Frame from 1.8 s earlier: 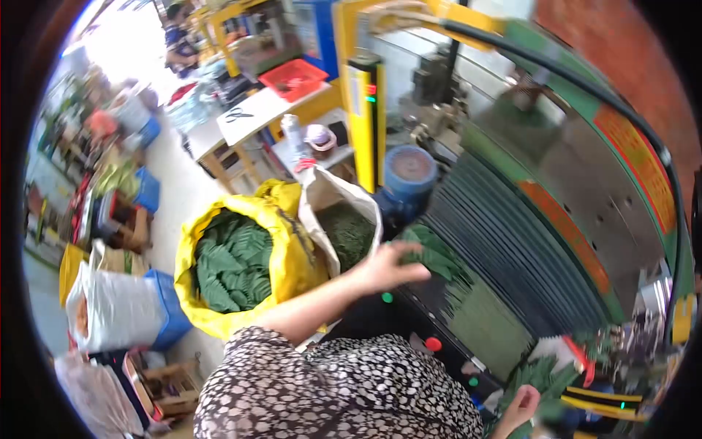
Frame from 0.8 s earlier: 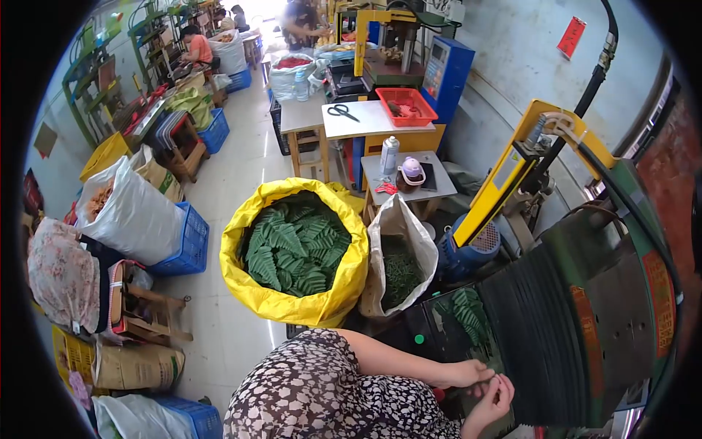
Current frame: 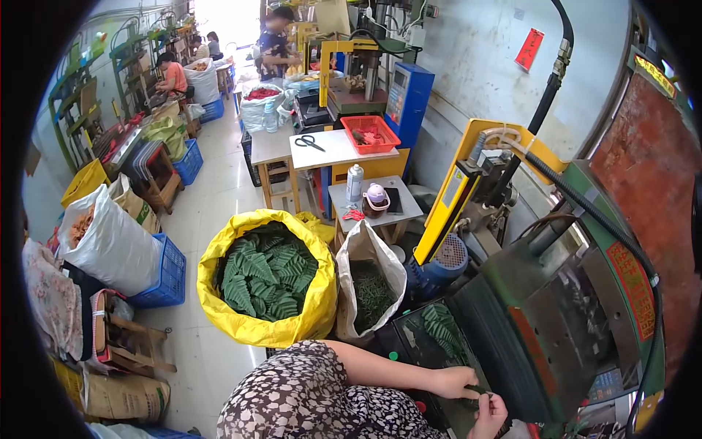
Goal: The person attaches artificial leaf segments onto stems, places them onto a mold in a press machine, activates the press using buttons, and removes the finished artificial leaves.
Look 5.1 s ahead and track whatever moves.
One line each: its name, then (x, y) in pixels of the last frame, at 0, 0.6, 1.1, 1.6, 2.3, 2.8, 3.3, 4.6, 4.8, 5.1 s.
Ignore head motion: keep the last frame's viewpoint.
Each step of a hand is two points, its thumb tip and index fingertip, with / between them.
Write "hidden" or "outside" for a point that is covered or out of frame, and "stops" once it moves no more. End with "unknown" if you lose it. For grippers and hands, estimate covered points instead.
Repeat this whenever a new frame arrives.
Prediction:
bunch of green fern leaf segments: (478, 390) (499, 356) (561, 308) (551, 314) (535, 323) (522, 347) (514, 326) (527, 339) (522, 336) (523, 359)
green fern leaf segment: (474, 404) (512, 410) (539, 389) (562, 367) hidden hidden hidden hidden hidden hidden
green fern leaf segment: hidden hidden (554, 320) (555, 311) (553, 305) stops
green fern leaf segment: hidden hidden hidden hidden hidden hidden (578, 323) (558, 338) (574, 323) (571, 327)
left hand: (475, 397)/(465, 392) (504, 362)/(510, 351) (567, 308)/(561, 298) (555, 305)/(553, 293) (540, 329)/(537, 341) (544, 334)/(543, 347) (531, 311)/(531, 324) (535, 331)/(538, 339) (536, 332)/(539, 342) (534, 347)/(534, 361)
right hand: (483, 396)/(483, 394) (529, 397)/(528, 396) unknown

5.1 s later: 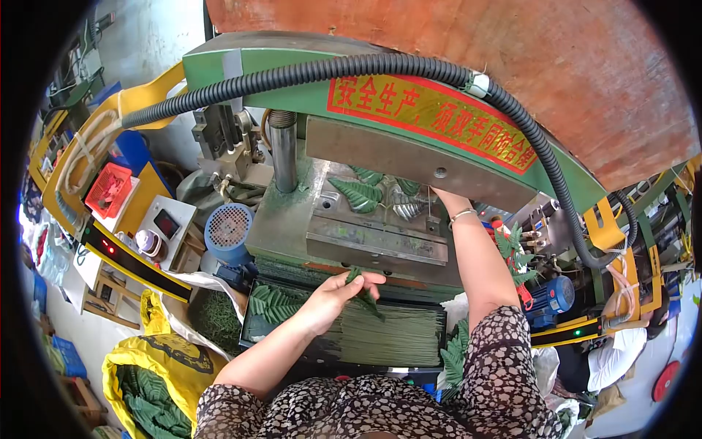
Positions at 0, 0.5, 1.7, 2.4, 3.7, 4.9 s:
bunch of green fern leaf segments: (363, 294) (362, 311) (331, 256) (348, 225) hidden hidden
green fern leaf segment: hidden (369, 304) (405, 204) (408, 205) (412, 215) hidden
five-leaf artificial fern sprig: hidden hidden hidden hidden (380, 326) (366, 358)
left hand: (363, 274)/(381, 280) (378, 285)/(394, 285) (353, 223)/(360, 239) (389, 204)/(396, 211) (291, 358)/(285, 362) (266, 365)/(261, 368)
right hand: (427, 169)/(435, 154) (383, 277)/(386, 278) (421, 201)/(418, 192) (423, 200)/(424, 185) (417, 340)/(416, 336) (394, 381)/(399, 386)

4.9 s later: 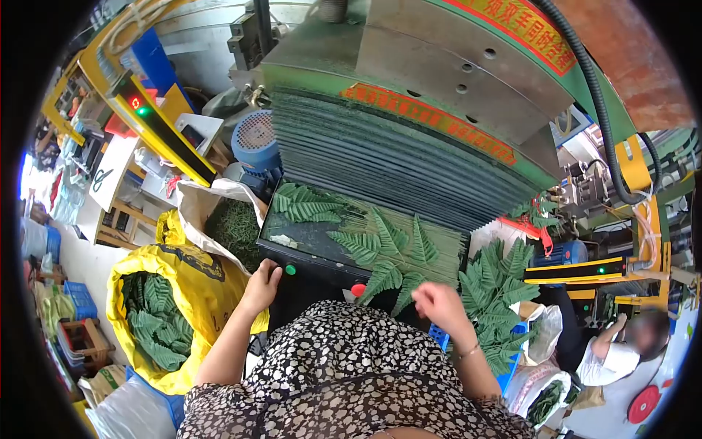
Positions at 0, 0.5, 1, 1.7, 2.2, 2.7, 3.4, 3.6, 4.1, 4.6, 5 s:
five-leaf artificial fern sprig: (393, 259) (393, 259) (393, 259) (393, 259) (393, 259) (395, 261) (503, 284) (500, 279) (501, 274) (512, 275) (512, 275)
bunch of green fern leaf segments: hidden hidden hidden hidden hidden hidden (254, 228) (244, 227) (297, 255) (366, 249) (363, 233)
left hand: (281, 268)/(276, 272) (278, 263)/(282, 266) (268, 245)/(267, 252) (245, 239)/(251, 244) (252, 216)/(260, 222) (319, 243)/(320, 247) (250, 211)/(245, 215) (230, 219)/(225, 219) (300, 223)/(309, 226) (364, 221)/(378, 228) (373, 220)/(378, 224)
right hand: (414, 293)/(419, 300) (370, 219)/(373, 219) (547, 190)/(549, 190) (534, 223)/(552, 227) (486, 152)/(497, 137) (414, 268)/(413, 262) (503, 309)/(505, 312) (496, 298)/(499, 303) (500, 291)/(503, 298) (417, 246)/(417, 243) (396, 241)/(398, 235)

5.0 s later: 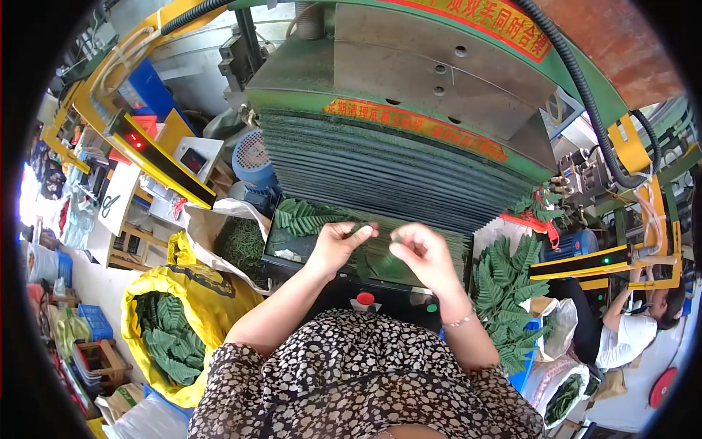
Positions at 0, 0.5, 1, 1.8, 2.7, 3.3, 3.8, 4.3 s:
bunch of green fern leaf segments: (360, 244) (348, 235) (341, 228) (397, 125) hidden hidden (359, 144) (371, 182)
green fern leaf segment: (385, 259) (404, 315) (400, 247) (462, 166) hidden hidden hidden hidden
green fern leaf segment: hidden hidden hidden (404, 137) (393, 104) (386, 97) stops
left hand: (369, 230)/(375, 233) (346, 211)/(356, 217) (320, 201)/(334, 206) (395, 107)/(380, 107) (390, 71)/(394, 62) (381, 66)/(378, 56) (368, 141)/(388, 144) (382, 156)/(392, 167)
right hand: (391, 249)/(393, 243) (434, 287)/(437, 289) (408, 214)/(406, 213) (457, 132)/(457, 130) (440, 44)/(447, 37) (447, 54)/(455, 46) (440, 63)/(446, 52) (423, 82)/(424, 73)

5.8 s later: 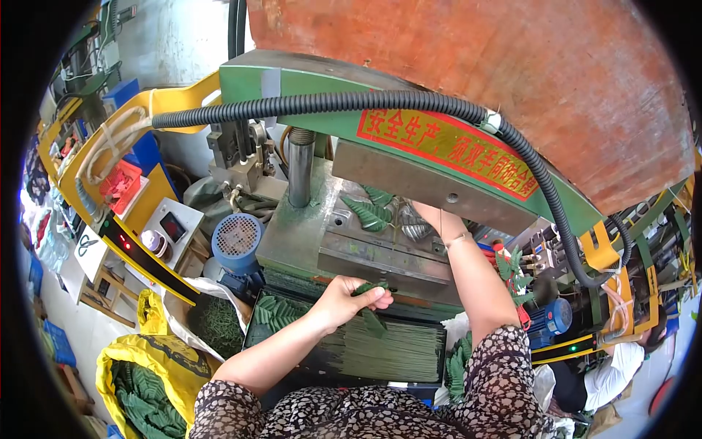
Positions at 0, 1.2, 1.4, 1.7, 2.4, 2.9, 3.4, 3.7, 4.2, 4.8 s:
bunch of green fern leaf segments: (371, 307) (374, 308) (380, 314) (376, 303) (360, 254) (406, 219) hidden hidden hidden hidden
green fern leaf segment: hidden hidden hidden (393, 286) (413, 228) (415, 231) (418, 233) (418, 233) (418, 233) hidden
five-leaf artificial fern sprig: hidden hidden hidden hidden hidden hidden hidden (396, 304) (381, 357) (381, 357)
left hand: (382, 292)/(388, 294) (383, 290)/(396, 294) (390, 289)/(406, 295) (374, 295)/(386, 292) (386, 246)/(389, 258) (429, 230)/(421, 230) (370, 243)/(355, 239) (304, 350)/(292, 352) (278, 377)/(267, 380) (276, 378)/(265, 380)
right hand: (409, 188)/(415, 178) (428, 207)/(429, 195) (413, 238)/(411, 224) (417, 254)/(421, 254) (423, 230)/(425, 224) (428, 223)/(430, 222) (422, 170)/(429, 164) (433, 329)/(433, 329) (407, 399)/(414, 399) (407, 396)/(415, 400)

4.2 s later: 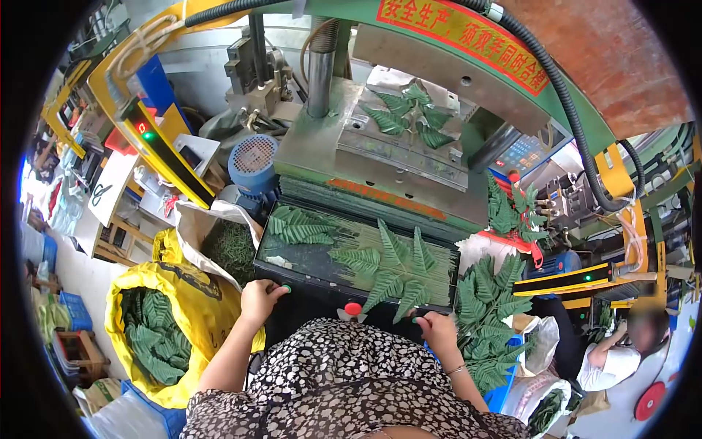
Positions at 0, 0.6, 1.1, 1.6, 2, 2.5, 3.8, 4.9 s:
five-leaf artificial fern sprig: (396, 270) (396, 270) (396, 270) (396, 270) (396, 270) (396, 270) (440, 275) (496, 291)
bunch of green fern leaf segments: hidden hidden hidden hidden hidden hidden (334, 242) (374, 276)
left hand: (288, 290)/(276, 294) (286, 291)/(274, 294) (270, 281)/(274, 285) (265, 265)/(271, 271) (258, 268)/(265, 273) (239, 243)/(249, 245) (348, 240)/(345, 238) (359, 251)/(373, 260)
right hand: (417, 321)/(424, 323) (417, 319)/(425, 324) (346, 239)/(347, 236) (593, 205)/(589, 201) (594, 222)/(590, 220) (457, 112)/(469, 114) (450, 307)/(456, 308) (406, 264)/(404, 258)

